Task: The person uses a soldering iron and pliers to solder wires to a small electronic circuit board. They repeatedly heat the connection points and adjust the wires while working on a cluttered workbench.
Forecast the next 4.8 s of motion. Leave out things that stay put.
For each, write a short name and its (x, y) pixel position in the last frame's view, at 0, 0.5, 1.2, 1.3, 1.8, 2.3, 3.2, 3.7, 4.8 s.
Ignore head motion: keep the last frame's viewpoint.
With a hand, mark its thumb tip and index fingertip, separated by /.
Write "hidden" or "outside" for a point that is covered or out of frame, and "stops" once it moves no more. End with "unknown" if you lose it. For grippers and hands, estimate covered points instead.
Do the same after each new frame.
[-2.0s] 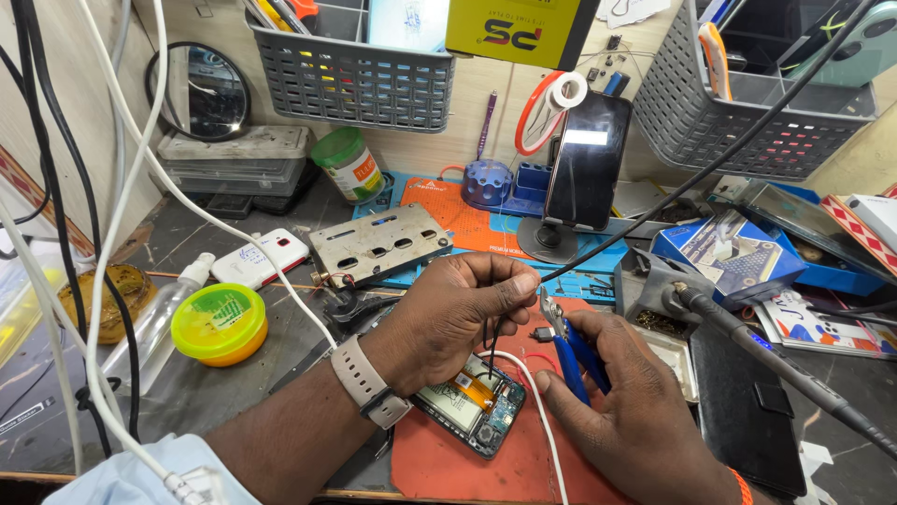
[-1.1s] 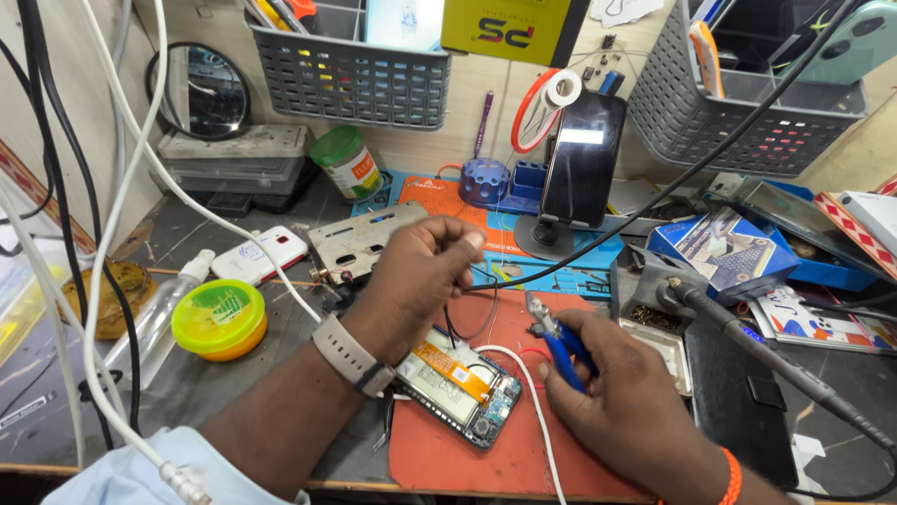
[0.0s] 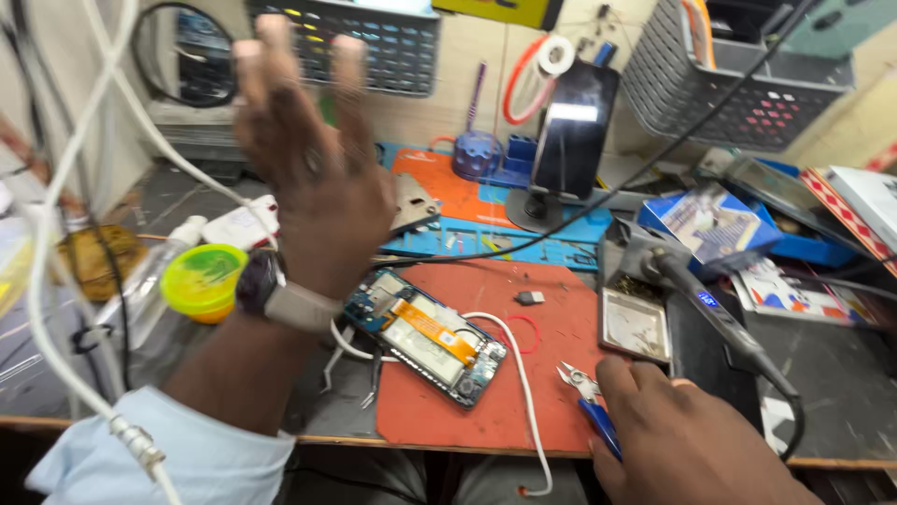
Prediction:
blue-handled cutting pliers: (591, 404) (606, 376) (594, 351) stops
thin wire strand: hidden (500, 297) (473, 290) (470, 288) (443, 314) (430, 319) (455, 337) (469, 327) (471, 325)
left hand: (365, 140)/(348, 56) (500, 303)/(490, 289) (473, 270)/(467, 260) (471, 273)/(462, 261) (391, 292)/(392, 289) (371, 305)/(373, 297) (411, 307)/(411, 256) (455, 334)/(455, 324) (457, 332)/(459, 324)
right hand: (603, 453)/(624, 382) (601, 416)/(634, 376) (529, 362)/(584, 269) (518, 341)/(553, 280) (491, 350)/(494, 341) (473, 345)/(476, 338) (470, 343)/(476, 334) (479, 341)/(485, 332) (480, 336)/(486, 333)

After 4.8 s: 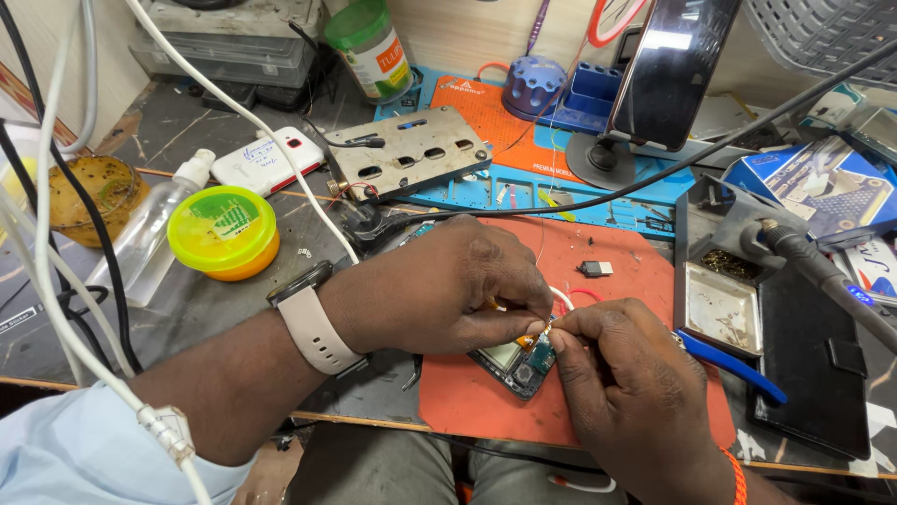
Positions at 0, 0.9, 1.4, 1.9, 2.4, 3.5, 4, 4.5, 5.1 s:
digital soldering iron: outside outside outside (690, 367) (718, 349) (704, 337) (719, 360) (736, 385) (754, 381)
white cable with cut end: (563, 297) (563, 297) (563, 297) (563, 297) (645, 337) (668, 312) (670, 341) (639, 353) (639, 353)
thin wire strand: (549, 323) (537, 313) hidden hidden hidden hidden hidden hidden (577, 320)
left hand: (537, 335)/(537, 323) (517, 317)/(519, 307) (539, 335)/(529, 325) (545, 306)/(540, 293) (544, 319)/(532, 307) (550, 300)/(546, 298) (540, 313)/(531, 307) (538, 302)/(529, 297) (544, 299)/(538, 294)
right hand: (557, 335)/(565, 331) (839, 296)/(820, 295) outside (603, 383)/(668, 310) (649, 350)/(699, 290) (658, 328)/(677, 278) (650, 347)/(680, 304) (687, 377)/(709, 347) (681, 369)/(697, 354)

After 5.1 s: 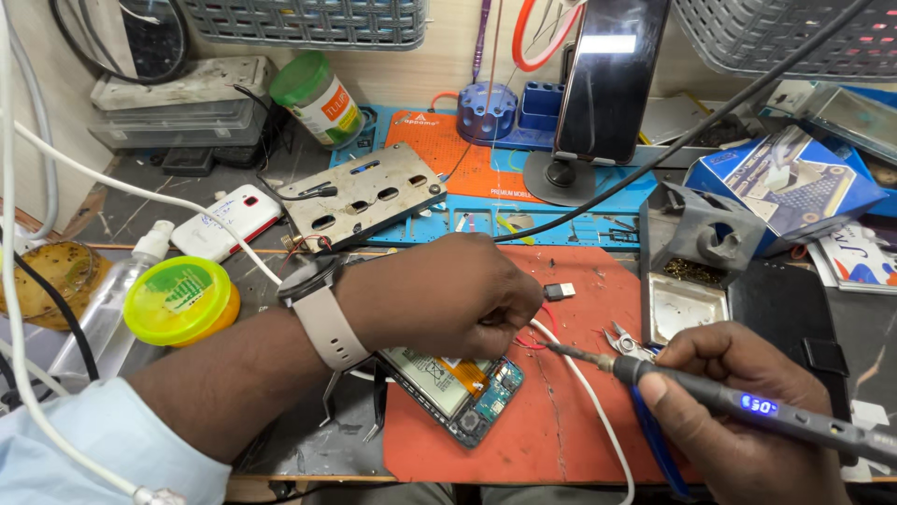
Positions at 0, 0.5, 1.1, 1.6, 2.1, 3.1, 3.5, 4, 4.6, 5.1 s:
digital soldering iron: (722, 397) (731, 380) (723, 400) (693, 429) (684, 434) stops
right hand: (654, 385)/(671, 367) (668, 366)/(671, 355) (658, 378)/(672, 372) (648, 422)/(658, 395) (637, 430)/(643, 401) (639, 430)/(646, 396) (631, 432)/(643, 403) (633, 430)/(644, 400) (629, 431)/(642, 404) (629, 442)/(643, 408)

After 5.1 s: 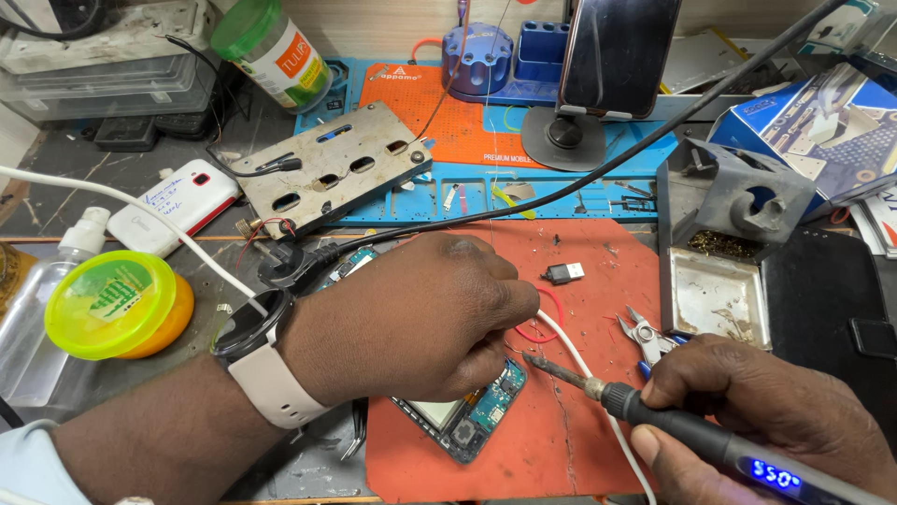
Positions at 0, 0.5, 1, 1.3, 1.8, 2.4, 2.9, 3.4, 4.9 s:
right hand: (646, 443)/(663, 408) (647, 444)/(662, 409) (649, 439)/(664, 408) (639, 444)/(659, 414) (634, 441)/(648, 416) (627, 438)/(650, 408) (633, 445)/(653, 414) (658, 440)/(671, 409) (635, 438)/(643, 407)

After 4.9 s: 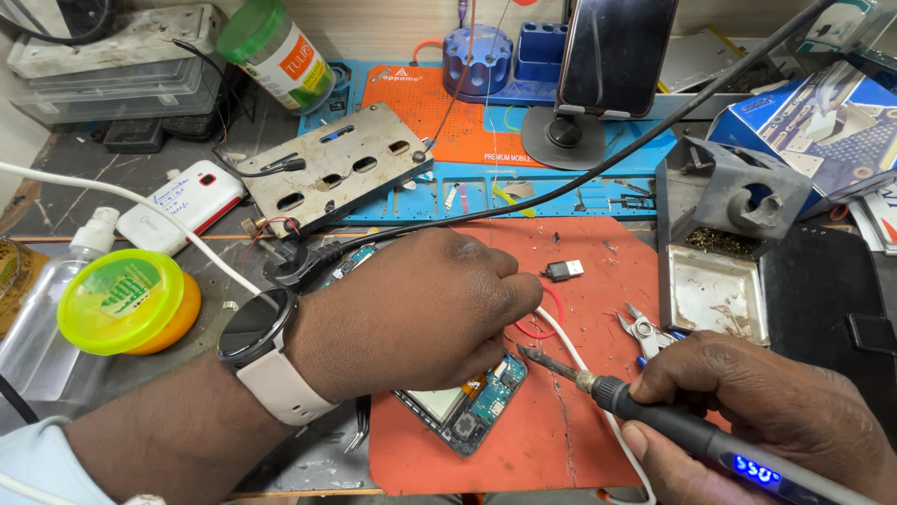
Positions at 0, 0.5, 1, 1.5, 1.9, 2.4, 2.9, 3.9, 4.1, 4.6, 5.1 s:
digital soldering iron: (695, 435) (682, 430) (690, 429) (692, 443) (688, 435) (692, 440) (798, 354) (722, 394) (724, 396) (726, 399) (739, 400)
left hand: (492, 344)/(490, 313) (492, 335)/(487, 308) (493, 342)/(491, 313) (487, 342)/(486, 313) (491, 342)/(489, 312) (492, 340)/(490, 311) (499, 323)/(490, 304) (583, 387)/(568, 362) (603, 399)/(604, 332) (598, 400)/(591, 378) (587, 400)/(567, 372)
right hand: (635, 432)/(643, 400) (629, 430)/(635, 393) (635, 432)/(642, 394) (632, 422)/(642, 402) (626, 425)/(630, 399) (641, 444)/(635, 407) (731, 338)/(747, 290) (633, 385)/(687, 348) (629, 389)/(684, 337) (629, 383)/(677, 341) (628, 386)/(691, 340)

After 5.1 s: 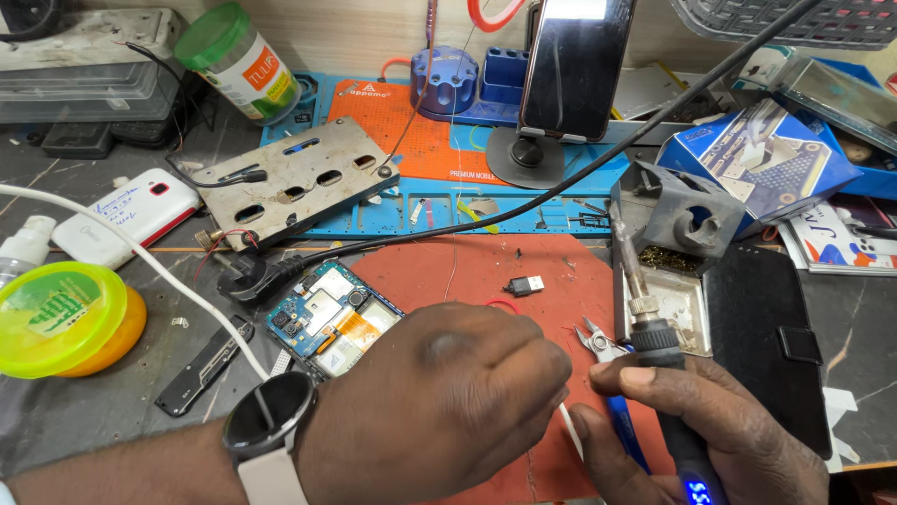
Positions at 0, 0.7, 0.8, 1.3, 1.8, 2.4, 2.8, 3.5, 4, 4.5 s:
digital soldering iron: (677, 418) (665, 425) (663, 425) (673, 405) (671, 380) (694, 413) (685, 411) (664, 421) stops
left hand: (541, 422)/(523, 396) (558, 447)/(556, 394) (564, 433)/(561, 396) (523, 365)/(516, 336) (447, 344)/(449, 327) (460, 348)/(450, 337) (469, 354)/(450, 348) (469, 355)/(451, 349) (462, 362)/(448, 357) (461, 368)/(447, 360)
right hand: (580, 406)/(635, 362) (576, 411)/(620, 363) (582, 401)/(624, 364) (616, 391)/(657, 368) (622, 366)/(640, 335) (656, 418)/(654, 388) (633, 404)/(642, 376) (619, 421)/(633, 392) (618, 425)/(633, 395) (615, 429)/(629, 398)

